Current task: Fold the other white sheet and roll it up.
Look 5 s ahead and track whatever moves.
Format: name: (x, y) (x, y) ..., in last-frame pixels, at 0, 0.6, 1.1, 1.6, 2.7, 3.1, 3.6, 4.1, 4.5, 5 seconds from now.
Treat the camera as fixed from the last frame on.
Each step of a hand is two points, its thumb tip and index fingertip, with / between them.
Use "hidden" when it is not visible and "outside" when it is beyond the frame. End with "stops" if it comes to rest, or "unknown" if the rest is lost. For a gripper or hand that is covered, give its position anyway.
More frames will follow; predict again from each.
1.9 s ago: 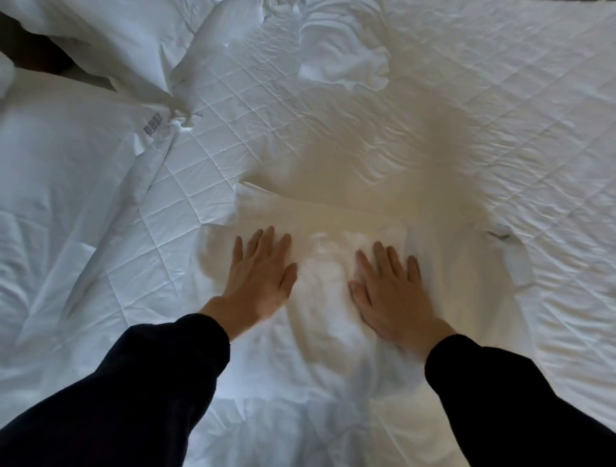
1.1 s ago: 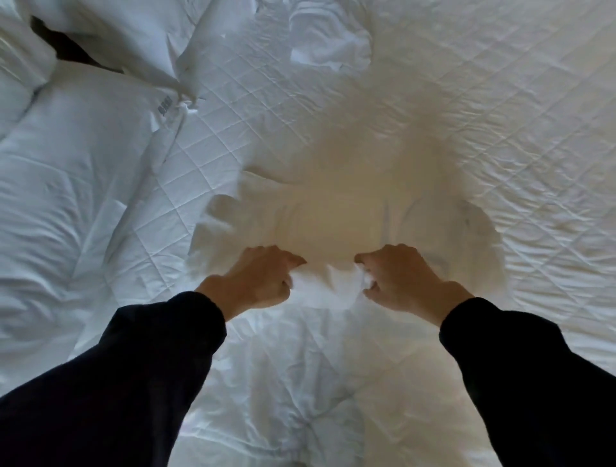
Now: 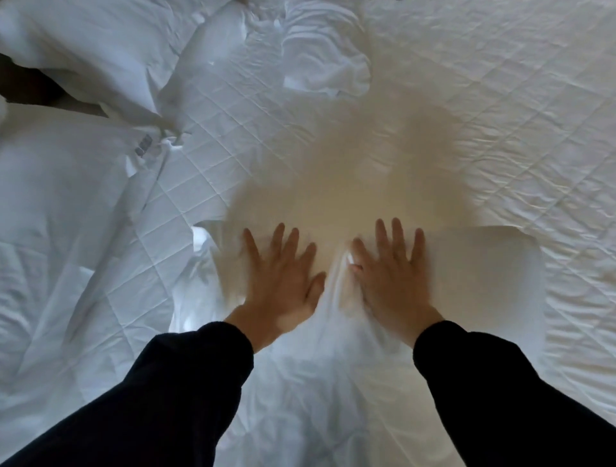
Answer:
white folded sheet: (356, 294) (362, 273) (356, 272) (351, 275) (344, 307) (354, 347) (386, 445) outside hidden hidden
left hand: (319, 274)/(308, 250) (318, 248)/(306, 216) (317, 247)/(307, 217) (278, 253)/(261, 224) (290, 276)/(280, 296) (312, 300)/(292, 302) (316, 343)/(287, 332) outside/(448, 427) unknown
right hand: (356, 265)/(361, 245) (354, 251)/(361, 227) (353, 248)/(361, 222) (389, 258)/(399, 228) (360, 259)/(386, 259) (360, 300)/(381, 279) (413, 370)/(434, 356) unknown

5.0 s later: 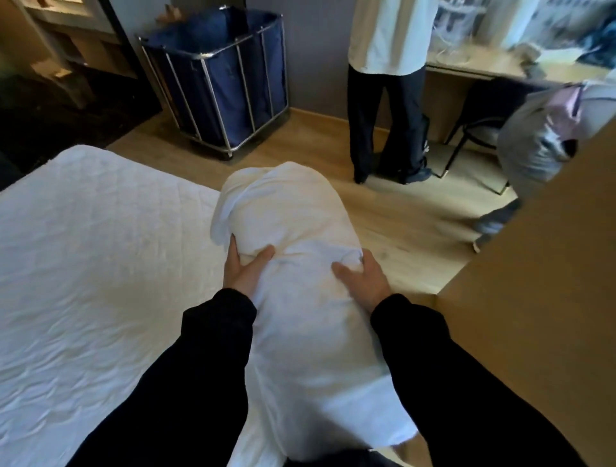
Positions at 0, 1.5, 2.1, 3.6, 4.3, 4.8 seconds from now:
white folded sheet: (310, 308) (343, 123) (260, 80) (42, 56) outside outside
left hand: (274, 247)/(247, 228) (324, 102)/(298, 105) (237, 64)/(219, 63) (16, 51)/outside outside outside
right hand: (329, 264)/(348, 252) (349, 107)/(351, 99) (261, 66)/(254, 59) (37, 48)/(26, 49) outside outside

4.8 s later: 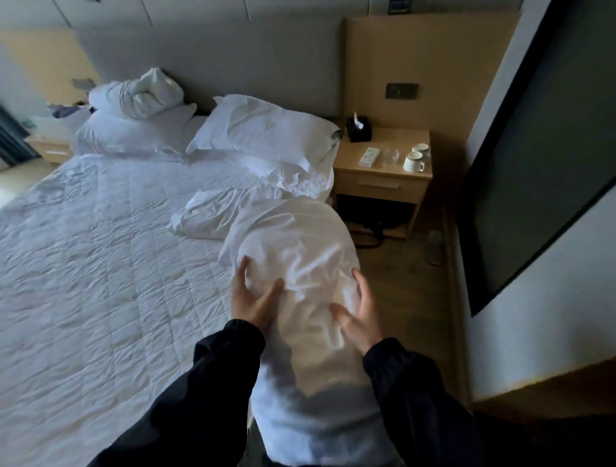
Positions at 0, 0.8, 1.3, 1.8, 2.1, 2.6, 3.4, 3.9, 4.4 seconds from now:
white folded sheet: (306, 327) (267, 178) (233, 153) (238, 190) (238, 190) (225, 196) (234, 203) (239, 200) (241, 207)
left hand: (284, 280)/(250, 256) (243, 163)/(213, 179) (211, 143)/(186, 161) (218, 186)/(197, 196) (214, 187)/(195, 187) (186, 190)/(179, 203) (209, 194)/(195, 196) (228, 195)/(220, 215) (230, 203)/(214, 226)
right hand: (328, 304)/(348, 269) (272, 165)/(270, 145) (235, 141)/(227, 128) (239, 182)/(229, 176) (229, 175)/(223, 171) (206, 181)/(203, 172) (215, 194)/(209, 189) (239, 188)/(243, 195) (240, 198)/(242, 196)

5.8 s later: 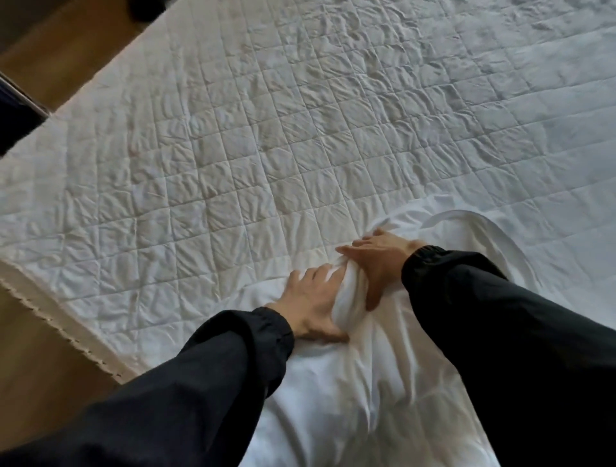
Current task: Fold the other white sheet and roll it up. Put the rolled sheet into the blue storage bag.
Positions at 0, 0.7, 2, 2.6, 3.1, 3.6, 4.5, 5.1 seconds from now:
white folded sheet: (361, 332) (357, 334) outside outside outside outside outside outside
white rolled sheet: (419, 212) (413, 214) outside outside outside outside outside outside
left hand: (351, 339)/(346, 261) (330, 333)/(310, 290) outside outside outside outside outside outside
right hand: (368, 311)/(339, 249) (372, 313)/(361, 274) outside outside outside outside outside outside

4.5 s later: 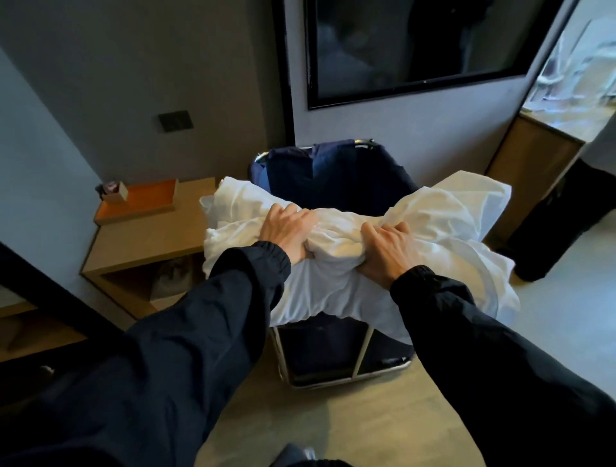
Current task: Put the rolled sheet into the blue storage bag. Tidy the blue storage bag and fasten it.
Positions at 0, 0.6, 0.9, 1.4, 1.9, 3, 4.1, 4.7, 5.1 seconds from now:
white folded sheet: (337, 260) (349, 214) (342, 228) (336, 260) (337, 279) (333, 263) stops
white rolled sheet: (438, 207) (417, 167) (400, 190) (382, 228) (373, 253) hidden hidden hidden hidden
blue storage bag on metal cart: (337, 197) (337, 197) (337, 197) (337, 197) (337, 197) (337, 197) (377, 205) (377, 201) (391, 194)
left hand: (313, 245)/(311, 220) (324, 208)/(325, 192) (324, 219)/(323, 209) (317, 253)/(321, 248) (318, 286)/(320, 279) (344, 263)/(343, 259) (460, 226)/(447, 223) (435, 225)/(434, 218) (443, 211)/(433, 204)
right hand: (366, 263)/(370, 243) (366, 209)/(369, 198) (358, 230)/(360, 217) (352, 268)/(350, 256) (349, 291)/(348, 280) (352, 264)/(352, 259) (454, 238)/(450, 234) (469, 244)/(462, 236) (459, 230)/(449, 229)

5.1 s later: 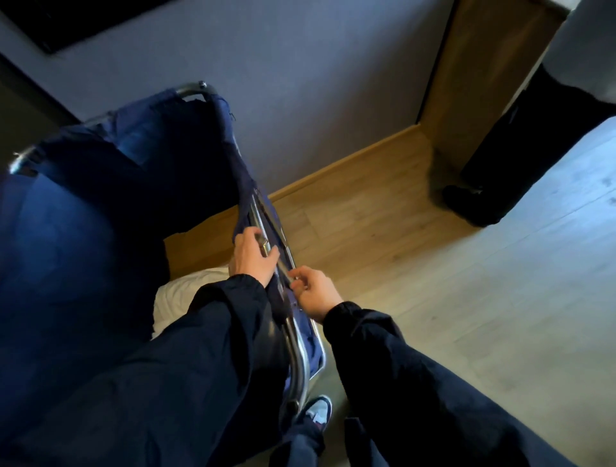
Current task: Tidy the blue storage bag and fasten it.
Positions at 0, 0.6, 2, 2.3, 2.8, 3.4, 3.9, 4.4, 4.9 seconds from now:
blue storage bag on metal cart: (144, 260) (159, 238) (147, 205) (145, 197) (138, 173) (132, 176) (124, 203) (134, 205) (145, 224)
left hand: (275, 245)/(261, 232) (256, 190)/(236, 172) (234, 141)/(226, 145) (228, 119)/(216, 110) (214, 101)/(214, 102) (178, 110)/(179, 103) (177, 127)/(177, 121) (179, 129)/(174, 127) (181, 135)/(165, 144)
right hand: (298, 284)/(285, 279) (282, 224)/(272, 214) (255, 138)/(245, 137) (244, 127)/(239, 122) (225, 99)/(230, 103) (186, 102)/(183, 104) (170, 100)/(169, 96) (178, 111)/(178, 107) (197, 131)/(193, 130)

